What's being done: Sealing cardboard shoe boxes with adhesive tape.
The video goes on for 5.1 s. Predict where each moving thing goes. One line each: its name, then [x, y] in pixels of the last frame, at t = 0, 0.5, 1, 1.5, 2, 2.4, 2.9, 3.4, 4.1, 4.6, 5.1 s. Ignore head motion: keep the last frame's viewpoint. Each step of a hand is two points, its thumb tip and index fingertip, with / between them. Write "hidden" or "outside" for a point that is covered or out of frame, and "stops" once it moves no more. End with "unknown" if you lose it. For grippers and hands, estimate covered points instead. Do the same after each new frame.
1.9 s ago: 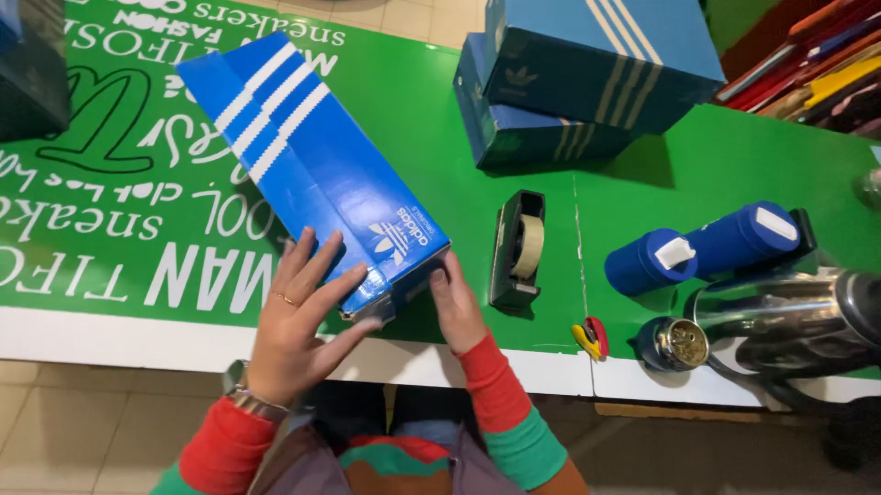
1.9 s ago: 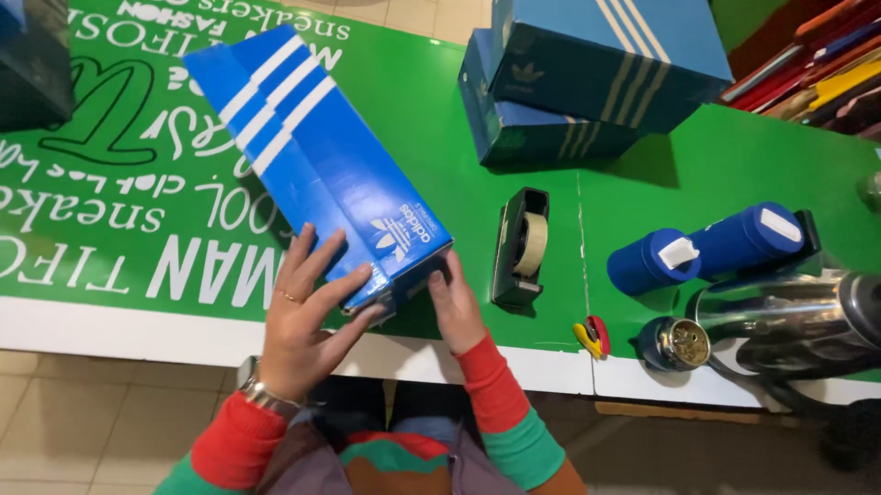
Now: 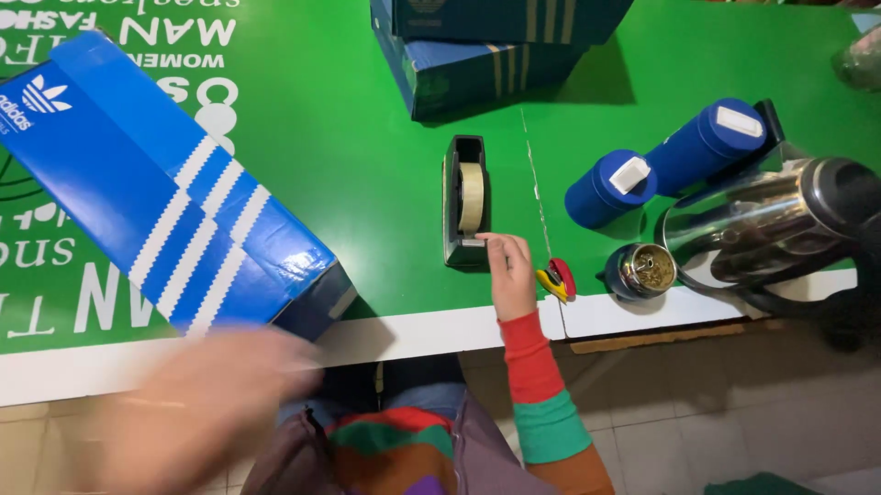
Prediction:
blue Adidas shoe box with scuffed lid: [168, 199] [168, 199] [168, 199] [168, 199] [168, 199] [168, 199] [168, 199] [168, 199] [168, 199] [145, 229] [167, 235]
strip of clear adhesive tape: hidden hidden [490, 281] [494, 317] [364, 379] [360, 390] [344, 313] [334, 291] [331, 295] hidden hidden
right hand: [493, 242]/[483, 237] [490, 240]/[480, 242] [496, 300]/[488, 302] [509, 337]/[511, 349] [422, 418]/[440, 418] [407, 411]/[422, 417] [370, 330]/[377, 340] [351, 308]/[369, 322] [347, 311]/[367, 323] [352, 309]/[365, 321] [374, 317]/[383, 333]

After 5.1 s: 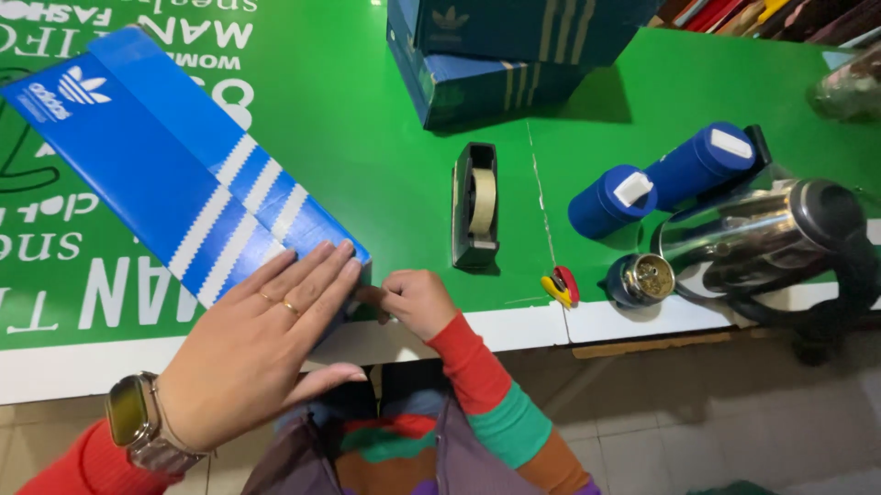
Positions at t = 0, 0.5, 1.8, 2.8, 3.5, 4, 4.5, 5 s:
blue Adidas shoe box with scuffed lid: [190, 182] [194, 212] [194, 212] [194, 212] [194, 212] [211, 193] [192, 189] [189, 200]
strip of clear adhesive tape: hidden hidden [493, 321] [368, 250] [364, 248] hidden hidden hidden
left hand: [359, 368]/[351, 258] [450, 333]/[453, 286] [475, 294]/[460, 263] [352, 233]/[321, 219] [357, 239]/[304, 245] [371, 358]/[376, 242] [377, 378]/[369, 247] [381, 401]/[354, 241]
right hand: [372, 290]/[380, 306] [500, 242]/[498, 238] [495, 321]/[499, 315] [388, 255]/[379, 266] [380, 259]/[374, 270] [376, 271]/[371, 276] [378, 279]/[379, 293] [351, 284]/[402, 274]

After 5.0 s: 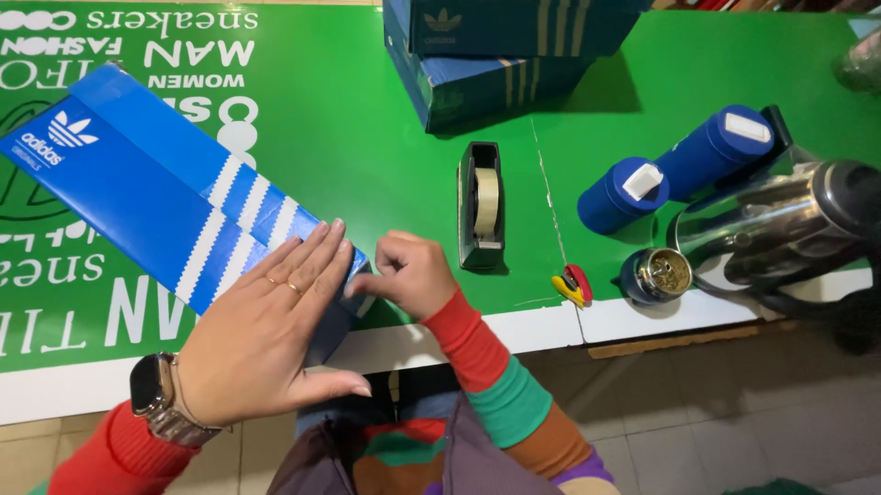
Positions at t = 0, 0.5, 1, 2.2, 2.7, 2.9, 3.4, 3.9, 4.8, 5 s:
blue Adidas shoe box with scuffed lid: [186, 203] [184, 209] [169, 205] [205, 249] [191, 247] [158, 245] [242, 239] [198, 242] [153, 233] [155, 230]
small red and yellow stapler: [573, 286] [573, 286] [573, 286] [573, 286] [573, 286] [573, 286] [573, 286] [575, 281] [327, 283] [328, 283]
left hand: [369, 387]/[339, 238] [370, 387]/[339, 241] [174, 358]/[228, 320] [291, 479]/[240, 476] [304, 451]/[266, 437] [302, 447]/[274, 426] [216, 444]/[171, 431] [285, 400]/[288, 368] [333, 310]/[321, 315] [339, 311]/[325, 313]
right hand: [348, 284]/[397, 273] [350, 300]/[402, 279] [369, 302]/[393, 237] [457, 118]/[453, 104] [354, 260]/[369, 177] [310, 425]/[303, 378] [449, 340]/[440, 316] [560, 288]/[582, 253] [348, 281]/[313, 267] [338, 278]/[326, 264]

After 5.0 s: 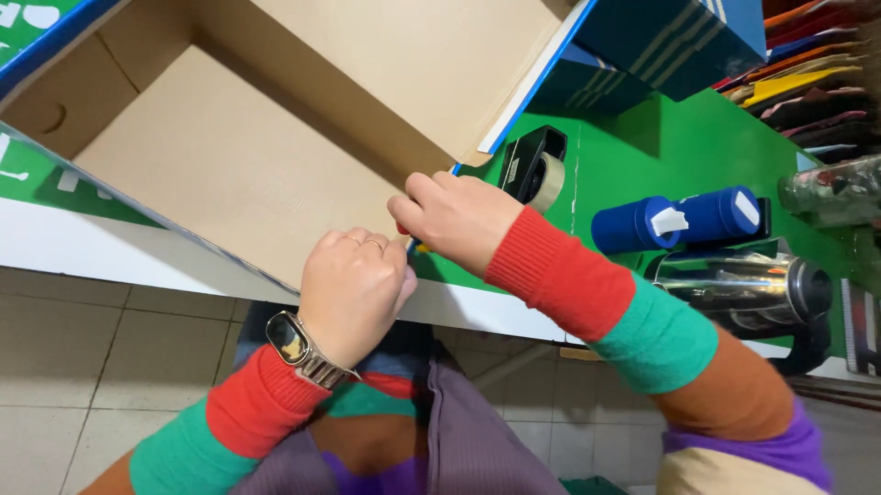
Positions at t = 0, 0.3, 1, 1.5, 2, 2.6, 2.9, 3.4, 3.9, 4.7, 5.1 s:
blue Adidas shoe box with scuffed lid: [289, 103] [295, 106] [306, 104] [312, 103] [316, 99] [327, 84] [342, 92] [362, 92] [411, 138] [424, 127] [419, 132]
small red and yellow stapler: [412, 237] [415, 241] [418, 248] [415, 247] hidden hidden hidden [459, 144] [230, 48] hidden hidden
left hand: [407, 268]/[393, 264] [409, 270]/[394, 270] [416, 278]/[399, 275] [417, 279]/[399, 275] [421, 291]/[401, 282] [425, 292]/[408, 285] [432, 293]/[412, 291] [416, 275]/[378, 268] [162, 54]/[148, 63] [152, 50]/[148, 65] [160, 51]/[149, 61]
right hand: [414, 233]/[409, 215] [423, 234]/[407, 211] [413, 255]/[402, 228] [435, 274]/[405, 234] [422, 244]/[429, 236] [424, 253]/[430, 243] [431, 252]/[437, 243] [433, 206]/[454, 133] [242, 57]/outside [185, 68]/[169, 17] [196, 62]/[173, 13]

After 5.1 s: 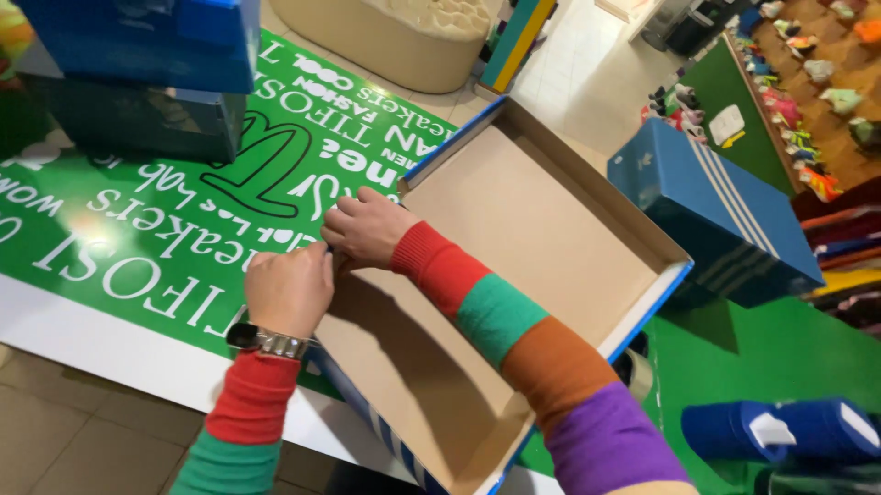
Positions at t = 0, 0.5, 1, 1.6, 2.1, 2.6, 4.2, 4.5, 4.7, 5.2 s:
blue Adidas shoe box with scuffed lid: [489, 296] [448, 268] [467, 260] [451, 273] [412, 339] [424, 348] [467, 363] [534, 413] [605, 407] [698, 166]
small red and yellow stapler: hidden [652, 436] [640, 450] [648, 469] [656, 488] stops
left hand: [328, 255]/[319, 260] [298, 284]/[296, 273] [285, 291]/[289, 277] [340, 152]/[372, 179] unknown
right hand: [343, 258]/[339, 233] [610, 430]/[643, 391] [621, 434]/[646, 419] [587, 262]/[561, 253] [636, 353]/[567, 327] [533, 430]/[529, 387] [501, 452]/[504, 403] outside/[522, 435] outside/[590, 434] outside/[540, 458]

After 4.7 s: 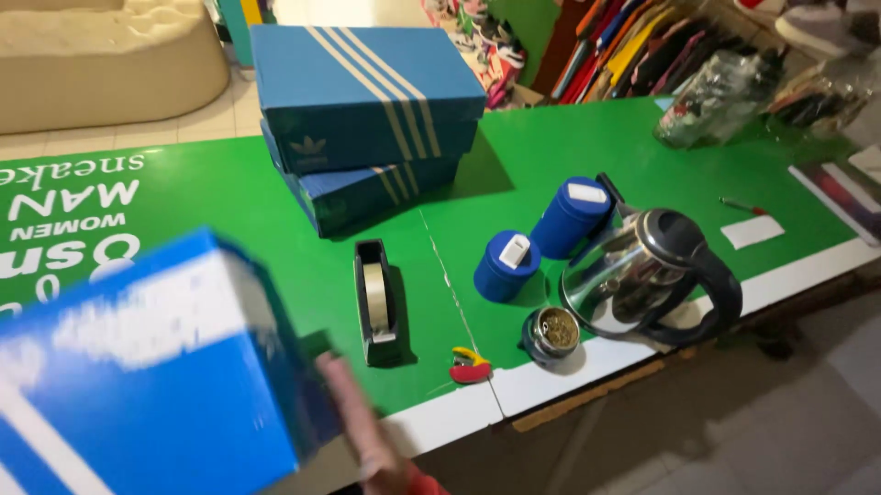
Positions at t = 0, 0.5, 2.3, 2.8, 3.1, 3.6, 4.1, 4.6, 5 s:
blue Adidas shoe box with scuffed lid: [145, 385] [314, 44] [342, 58] stops
blue Adidas shoe box with glossy taped sides: hidden hidden outside outside outside [87, 458] [74, 459] [86, 461] [108, 450]
right hand: [374, 468]/[337, 364] [358, 455]/[370, 395] unknown

